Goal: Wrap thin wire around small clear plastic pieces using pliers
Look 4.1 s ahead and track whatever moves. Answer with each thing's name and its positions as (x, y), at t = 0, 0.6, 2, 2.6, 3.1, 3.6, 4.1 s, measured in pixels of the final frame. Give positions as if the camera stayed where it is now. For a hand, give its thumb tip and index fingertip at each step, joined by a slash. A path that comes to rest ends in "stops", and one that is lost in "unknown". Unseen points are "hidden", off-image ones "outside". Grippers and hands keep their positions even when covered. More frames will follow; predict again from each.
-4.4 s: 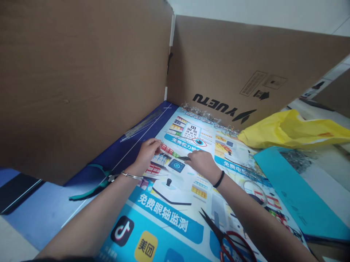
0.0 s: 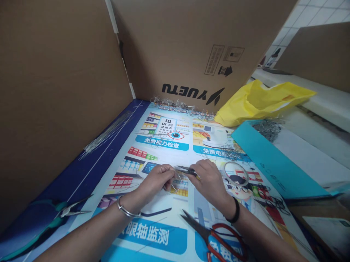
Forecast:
black needle-nose pliers: (190, 171) (189, 175) (188, 178) stops
clear plastic piece with thin wire: (176, 178) (176, 180) (175, 184) stops
left hand: (176, 174)/(174, 179) (177, 173)/(173, 182) (176, 179)/(174, 185) (175, 181)/(171, 189) stops
right hand: (188, 173)/(191, 172) (189, 175)/(189, 173) (192, 178)/(195, 178) (193, 177)/(195, 178) (190, 181)/(195, 181) stops

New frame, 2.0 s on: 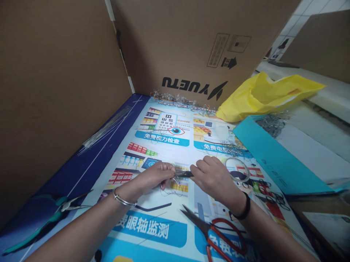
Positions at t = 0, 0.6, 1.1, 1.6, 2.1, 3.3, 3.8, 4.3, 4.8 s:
black needle-nose pliers: (188, 174) (188, 175) (188, 176) (188, 175) (188, 175) (190, 172) (193, 166) (192, 167) (196, 165)
clear plastic piece with thin wire: (175, 180) (174, 181) (174, 182) (175, 180) (174, 180) (176, 174) stops
left hand: (176, 174)/(174, 181) (175, 177)/(172, 184) (176, 177)/(170, 184) (174, 176)/(173, 182) (175, 175)/(171, 183) (175, 167)/(173, 175) (171, 163)/(170, 170) stops
right hand: (192, 174)/(195, 173) (194, 173)/(195, 174) (191, 177)/(196, 177) (189, 178)/(196, 177) (191, 176)/(195, 175) (187, 175)/(195, 176) (190, 169)/(198, 170) (190, 170)/(197, 170) (193, 168)/(201, 168)

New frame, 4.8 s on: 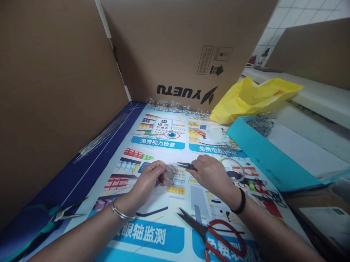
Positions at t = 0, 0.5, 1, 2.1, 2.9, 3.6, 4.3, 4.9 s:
black needle-nose pliers: (191, 167) (190, 167) (195, 167) (190, 173) (185, 170) (186, 171) (183, 171) (186, 170)
left hand: (167, 167)/(166, 173) (169, 167)/(168, 175) (171, 169)/(173, 171) (172, 173)/(170, 178) (169, 166)/(167, 175) (169, 166)/(171, 174) (168, 166)/(168, 175) (169, 169)/(168, 177)
right hand: (188, 170)/(196, 170) (187, 171)/(196, 172) (192, 171)/(201, 171) (186, 177)/(195, 179) (183, 176)/(182, 175) (181, 176)/(180, 173) (181, 178)/(179, 175) (181, 176)/(177, 172)

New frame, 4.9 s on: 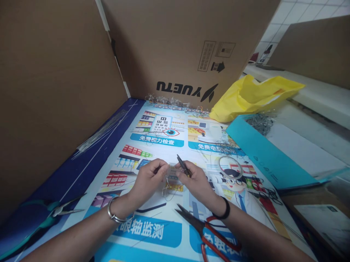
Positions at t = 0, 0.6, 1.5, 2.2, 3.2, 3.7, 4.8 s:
black needle-nose pliers: (185, 167) (182, 169) (180, 172) (180, 175) (180, 175) (181, 175) (186, 166)
right hand: (179, 173)/(176, 169) (175, 174)/(173, 172) (177, 176)/(181, 181) (178, 177)/(179, 182) (174, 178)/(179, 183) (174, 178)/(176, 180) (180, 171)/(177, 166)

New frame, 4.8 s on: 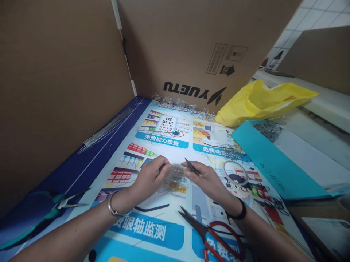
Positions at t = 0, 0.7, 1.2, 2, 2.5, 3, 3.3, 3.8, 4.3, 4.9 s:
black needle-nose pliers: (192, 168) (190, 173) (185, 173) (189, 172) stops
right hand: (186, 173)/(182, 167) (186, 177)/(183, 172) (178, 178)/(177, 174) (181, 174)/(178, 174) (181, 174)/(178, 173) (181, 175)/(179, 174) (181, 176)/(179, 172) (181, 176)/(179, 177) (180, 177)/(177, 176) (181, 175)/(180, 174)

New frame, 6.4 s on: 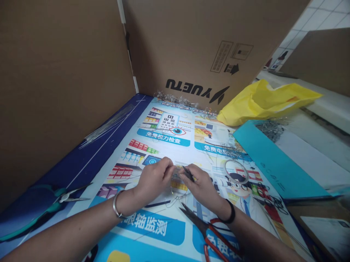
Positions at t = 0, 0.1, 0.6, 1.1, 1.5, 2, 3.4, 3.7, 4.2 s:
black needle-nose pliers: (189, 174) (189, 174) (187, 175) (188, 174) (187, 175) (189, 173) (187, 174) (188, 173) (196, 164)
clear plastic piece with thin wire: (176, 177) (176, 177) (176, 178) (176, 178) (175, 178) (178, 176) (177, 178) (178, 177) (179, 169)
left hand: (172, 167)/(171, 170) (171, 167)/(170, 170) (172, 170)/(169, 173) (173, 169)/(170, 171) (173, 168)/(171, 172) (180, 170)/(176, 172) (175, 176)/(174, 178) (177, 172)/(179, 176) (173, 164)/(174, 170)
right hand: (181, 174)/(182, 175) (182, 174)/(181, 176) (182, 176)/(181, 176) (181, 175)/(182, 177) (180, 176)/(179, 175) (183, 175)/(185, 177) (182, 176)/(181, 176) (183, 175)/(183, 176) (189, 167)/(185, 162)

